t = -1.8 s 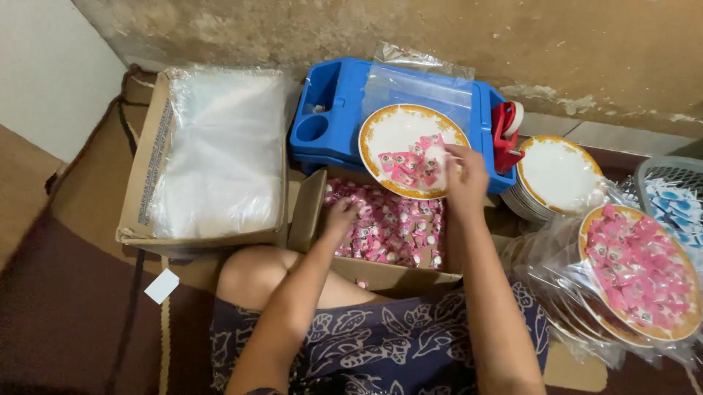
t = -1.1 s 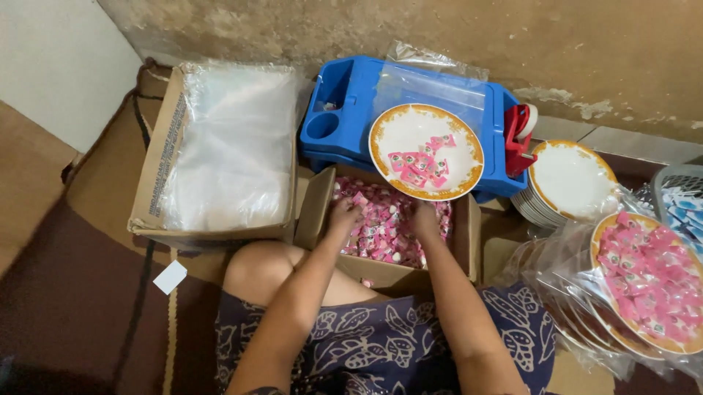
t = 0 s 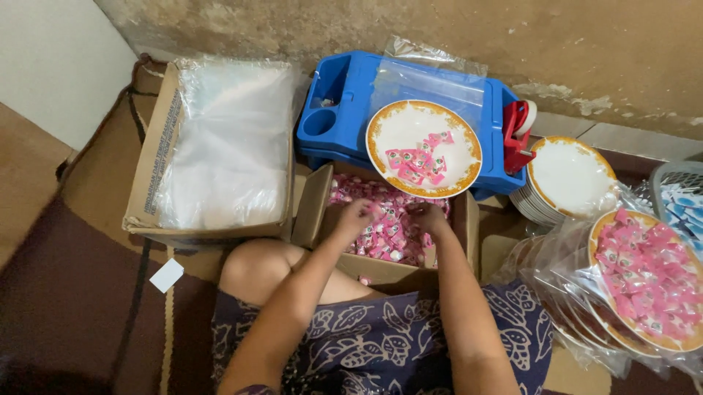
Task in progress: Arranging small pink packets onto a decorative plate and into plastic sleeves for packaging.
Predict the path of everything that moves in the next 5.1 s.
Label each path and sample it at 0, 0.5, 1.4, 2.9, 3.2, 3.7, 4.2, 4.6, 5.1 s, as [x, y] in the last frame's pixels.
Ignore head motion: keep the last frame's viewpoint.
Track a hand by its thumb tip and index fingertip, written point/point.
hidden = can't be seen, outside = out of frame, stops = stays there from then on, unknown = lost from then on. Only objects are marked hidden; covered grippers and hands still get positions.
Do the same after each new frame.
bunch of pink packets: [373, 210] [400, 158] [400, 145] stops
bunch of pink packets: [413, 208] [415, 212] [407, 208] [404, 210] [386, 214] [427, 175] stops
left hand: [377, 218]/[374, 205] [413, 180]/[419, 167] [317, 157]/[282, 142] [360, 208]/[357, 200] [369, 213]/[364, 203] [366, 209]/[364, 198] [363, 207]/[364, 198] [364, 207]/[362, 202] [359, 199]/[359, 196]
right hand: [410, 218]/[409, 208] [410, 216]/[410, 211] [408, 212]/[407, 206] [410, 212]/[405, 207] [393, 212]/[388, 203] [421, 186]/[424, 174] [378, 213]/[383, 214] [404, 219]/[403, 217] [393, 224]/[391, 217]

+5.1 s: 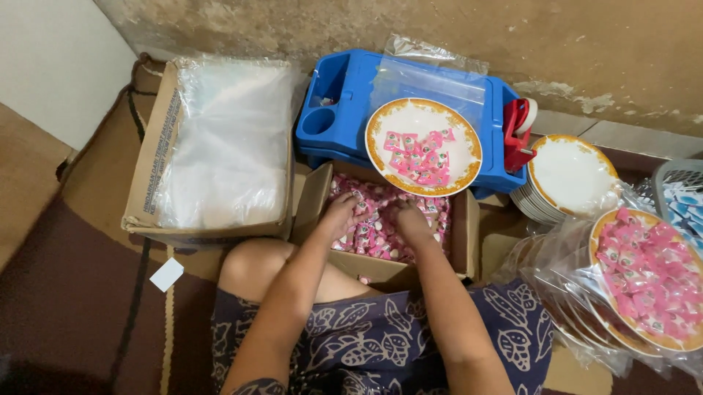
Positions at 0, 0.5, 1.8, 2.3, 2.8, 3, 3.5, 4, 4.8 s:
bunch of pink packets: [358, 203] [372, 212] [405, 132] [408, 125] [408, 125] [408, 125] [408, 125] [408, 125] hidden
bunch of pink packets: hidden hidden hidden [428, 199] [421, 203] [404, 217] [438, 159] [453, 151] [453, 151]
left hand: [358, 196]/[358, 193] [379, 217]/[378, 208] [451, 187]/[431, 158] [377, 224]/[370, 194] [365, 220]/[364, 210] [367, 222]/[372, 216] [372, 233]/[375, 225] [378, 220]/[374, 218] [375, 215]/[366, 205]
right hand: [392, 221]/[390, 214] [405, 206]/[407, 204] [404, 204]/[404, 201] [418, 194]/[421, 193] [416, 203]/[415, 201] [407, 226]/[404, 220] [433, 166]/[438, 159] [493, 156]/[486, 149] [412, 222]/[409, 216]

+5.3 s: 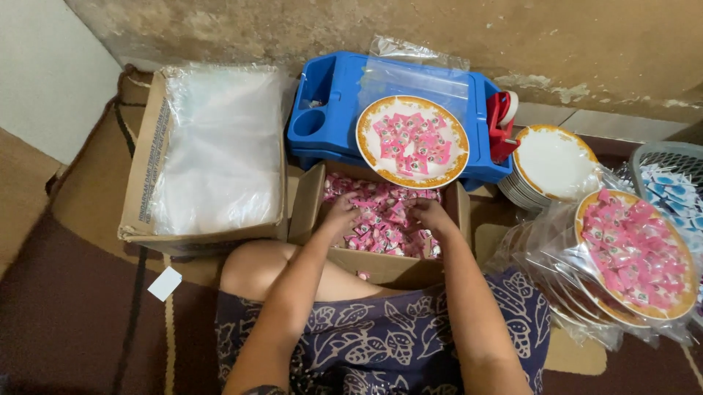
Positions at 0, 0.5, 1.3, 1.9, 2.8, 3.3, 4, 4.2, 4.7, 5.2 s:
bunch of pink packets: [358, 206] [417, 192] [400, 160] [400, 159] hidden hidden hidden hidden hidden hidden
bunch of pink packets: hidden hidden hidden hidden [369, 218] [369, 222] [376, 229] [372, 216] [418, 209] [396, 137]
left hand: [366, 210]/[356, 192] [419, 205]/[428, 170] [406, 185]/[412, 170] [372, 220]/[379, 210] [366, 229]/[367, 220] [368, 234]/[370, 225] [373, 238]/[378, 229] [371, 224]/[372, 213] [420, 213]/[427, 194] [396, 156]/[398, 143]
right hand: [408, 212]/[403, 204] [406, 213]/[405, 206] [410, 207]/[408, 201] [411, 211]/[409, 206] [406, 226]/[403, 213] [410, 221]/[410, 213] [407, 218]/[406, 211] [409, 219]/[407, 215] [404, 222]/[411, 206] [397, 228]/[397, 219]

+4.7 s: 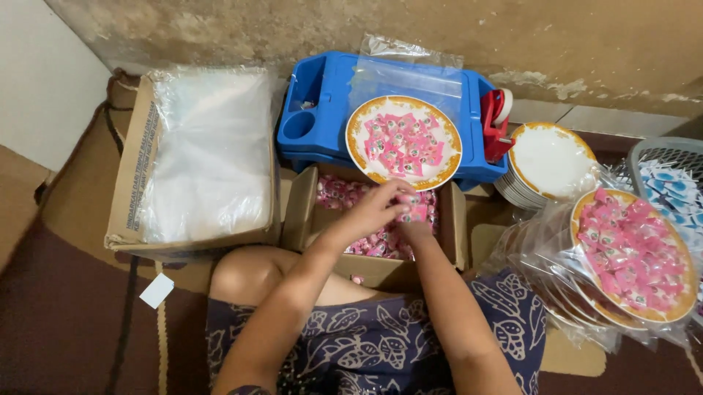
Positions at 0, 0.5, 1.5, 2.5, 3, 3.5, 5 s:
bunch of pink packets: [406, 207] [385, 134] [372, 133] hidden hidden hidden hidden
bunch of pink packets: hidden hidden [401, 203] [400, 203] [397, 205] [383, 207] [413, 159]
bunch of pink packets: hidden hidden hidden hidden hidden [361, 218] [350, 206]
left hand: [409, 211]/[416, 192] [386, 154]/[387, 141] [353, 180]/[358, 172] [366, 243]/[368, 235] [371, 253]/[380, 240] [365, 216]/[365, 214] [351, 201]/[350, 202]
right hand: [399, 219]/[405, 203] [392, 226]/[392, 216] [396, 211]/[396, 202] [395, 209]/[396, 197] [393, 209]/[394, 197] [386, 213]/[384, 200] [382, 247]/[380, 228]

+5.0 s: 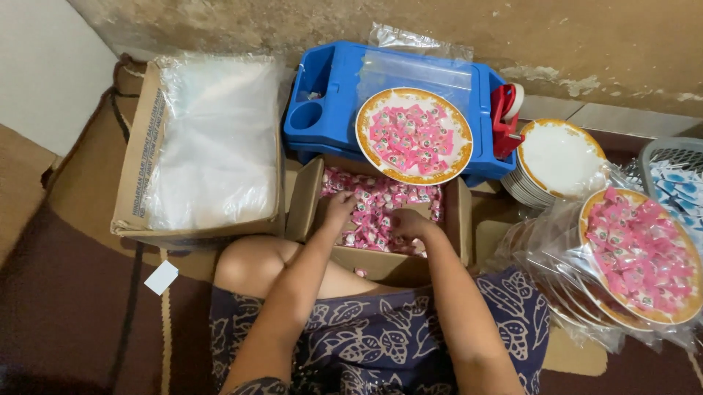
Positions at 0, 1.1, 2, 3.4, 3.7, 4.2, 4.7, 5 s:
bunch of pink packets: [357, 200] [360, 202] [413, 141] [409, 143] hidden hidden hidden hidden
bunch of pink packets: [390, 224] [388, 212] [384, 214] [402, 201] [399, 202] [376, 197] [428, 141] [420, 145]
left hand: [359, 195]/[357, 195] [362, 198]/[360, 198] [417, 154]/[423, 136] [367, 214]/[373, 207] [369, 211]/[365, 213] [364, 219]/[363, 218] [370, 228]/[371, 224] [369, 226]/[371, 221]
right hand: [388, 242]/[387, 222] [386, 224]/[385, 211] [380, 231]/[379, 224] [398, 217]/[397, 204] [397, 214]/[397, 202] [380, 207]/[370, 193] [427, 148]/[425, 128] [413, 177]/[416, 162]

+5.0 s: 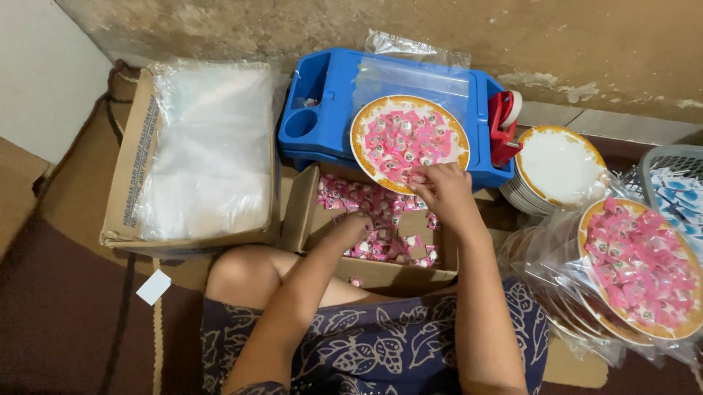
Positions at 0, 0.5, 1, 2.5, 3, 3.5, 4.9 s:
bunch of pink packets: [369, 225] [357, 206] [342, 197] [406, 167] [398, 155] [409, 153] [408, 166]
left hand: [368, 235]/[369, 230] [364, 212]/[360, 206] [348, 191]/[341, 189] [409, 176]/[418, 160] [414, 191]/[402, 169] [448, 194]/[431, 166] [368, 194]/[372, 182]
right hand: [411, 189]/[414, 173] [397, 186]/[394, 182] [448, 189]/[444, 196] [384, 219]/[379, 206] [378, 219]/[376, 210] [383, 219]/[380, 216] [393, 212]/[389, 202]

